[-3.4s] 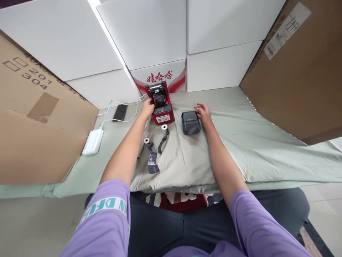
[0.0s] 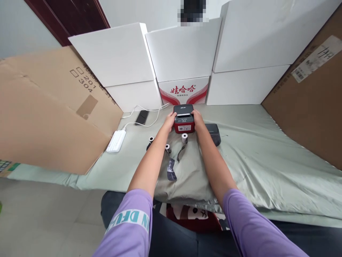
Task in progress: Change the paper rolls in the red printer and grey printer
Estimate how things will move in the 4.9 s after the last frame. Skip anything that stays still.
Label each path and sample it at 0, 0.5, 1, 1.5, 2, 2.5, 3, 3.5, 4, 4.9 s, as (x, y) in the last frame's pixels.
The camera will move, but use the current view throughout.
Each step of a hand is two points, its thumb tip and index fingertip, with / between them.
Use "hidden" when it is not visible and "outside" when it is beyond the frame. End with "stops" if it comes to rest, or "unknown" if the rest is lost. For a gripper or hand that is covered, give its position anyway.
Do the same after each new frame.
left hand: (176, 113)/(177, 110) (173, 113)/(171, 108) (151, 118)/(149, 110) (144, 131)/(144, 128) (145, 131)/(146, 130) (146, 131)/(146, 130) (159, 124)/(164, 116) (167, 121)/(174, 121) (179, 114)/(179, 114) (181, 112)/(181, 111)
right hand: (191, 112)/(189, 110) (199, 101)/(198, 97) (211, 124)/(209, 122) (204, 128)/(206, 127) (200, 133)/(205, 129) (190, 127)/(189, 121) (188, 127)/(184, 119) (187, 127)/(186, 120) (187, 127)/(189, 122) (187, 122)/(189, 109)

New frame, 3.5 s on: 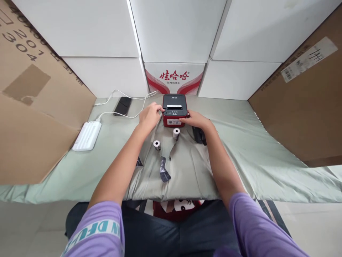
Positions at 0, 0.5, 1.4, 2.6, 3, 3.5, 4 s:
left hand: (156, 113)/(164, 113) (170, 106)/(169, 105) (173, 103)/(172, 101) (166, 103)/(165, 99) (167, 103)/(166, 98) (166, 103)/(166, 98) (164, 105)/(166, 106)
right hand: (180, 121)/(178, 113) (179, 121)/(181, 115) (180, 116)/(182, 101) (183, 110)/(181, 103) stops

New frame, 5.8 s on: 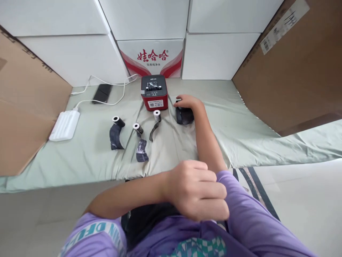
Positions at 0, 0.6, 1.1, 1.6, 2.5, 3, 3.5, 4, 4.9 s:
left hand: (214, 213)/(202, 215) (183, 208)/(183, 207) (184, 207)/(183, 207) (186, 203)/(183, 204) (184, 201)/(182, 202) (183, 201)/(181, 201) (193, 149)/(192, 155) (180, 124)/(179, 124) (176, 120)/(177, 124)
right hand: (175, 106)/(176, 99) (175, 111)/(181, 99) (175, 109)/(182, 93) (175, 110)/(182, 94) (172, 97)/(177, 88) (165, 102)/(168, 102) (181, 97)/(181, 99) (185, 92)/(182, 97) (189, 87)/(183, 94)

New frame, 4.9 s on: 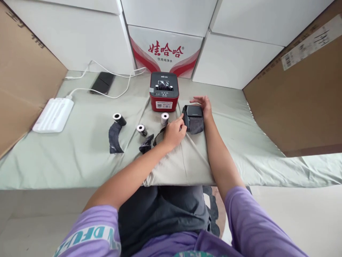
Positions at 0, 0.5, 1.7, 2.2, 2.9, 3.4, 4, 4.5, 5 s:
thin white paper roll with dark tail: hidden hidden hidden (191, 112) (191, 112) (191, 112) (191, 112) (193, 106) (169, 82)
left hand: (183, 126)/(184, 131) (183, 125)/(184, 129) (183, 124)/(184, 127) (184, 125)/(184, 124) (183, 125)/(184, 123) (183, 125)/(185, 122) (185, 124)/(185, 120) (190, 129)/(188, 114) (196, 140)/(196, 126)
right hand: (203, 93)/(192, 98) (208, 94)/(198, 101) (200, 111)/(198, 103) (197, 106)/(195, 106) (193, 113)/(192, 112) (191, 105)/(192, 111) (193, 115)/(191, 113) (195, 109)/(193, 105) (168, 84)/(170, 77)

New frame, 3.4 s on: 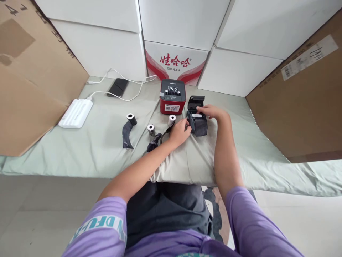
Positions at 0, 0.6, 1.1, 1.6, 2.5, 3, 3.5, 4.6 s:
thick black paper roll: (131, 119) (131, 119) (131, 119) (131, 119) (131, 119) (132, 119) (175, 70) (196, 110)
thin white paper roll with dark tail: (197, 116) (196, 115) (198, 110) (179, 87) (139, 120) (140, 122) stops
left hand: (188, 127)/(190, 124) (190, 126)/(190, 122) (195, 130)/(193, 116) (200, 141)/(201, 128) (201, 144)/(205, 138) (199, 143)/(204, 138) (199, 144)/(202, 140) (199, 144)/(202, 141)
right hand: (196, 109)/(197, 115) (198, 118)/(196, 116) (200, 113)/(198, 109) (179, 88)/(181, 82) (139, 122)/(137, 120) (132, 120)/(127, 115) (181, 69)/(183, 54) (198, 113)/(191, 109)

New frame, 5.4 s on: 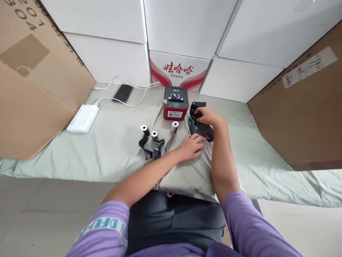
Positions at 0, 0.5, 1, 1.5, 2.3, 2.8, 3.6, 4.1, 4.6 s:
left hand: (201, 150)/(204, 149) (200, 147)/(202, 147) (200, 148)/(202, 147) (200, 147)/(202, 147) (194, 138)/(192, 121) (193, 138)/(191, 120) (161, 105)/(167, 102) (161, 103)/(165, 103) (162, 106)/(165, 103)
right hand: (199, 119)/(194, 114) (202, 109)/(199, 105) (196, 122)/(197, 115) (201, 123)/(197, 115) (207, 114)/(203, 120) (208, 113)/(202, 112) stops

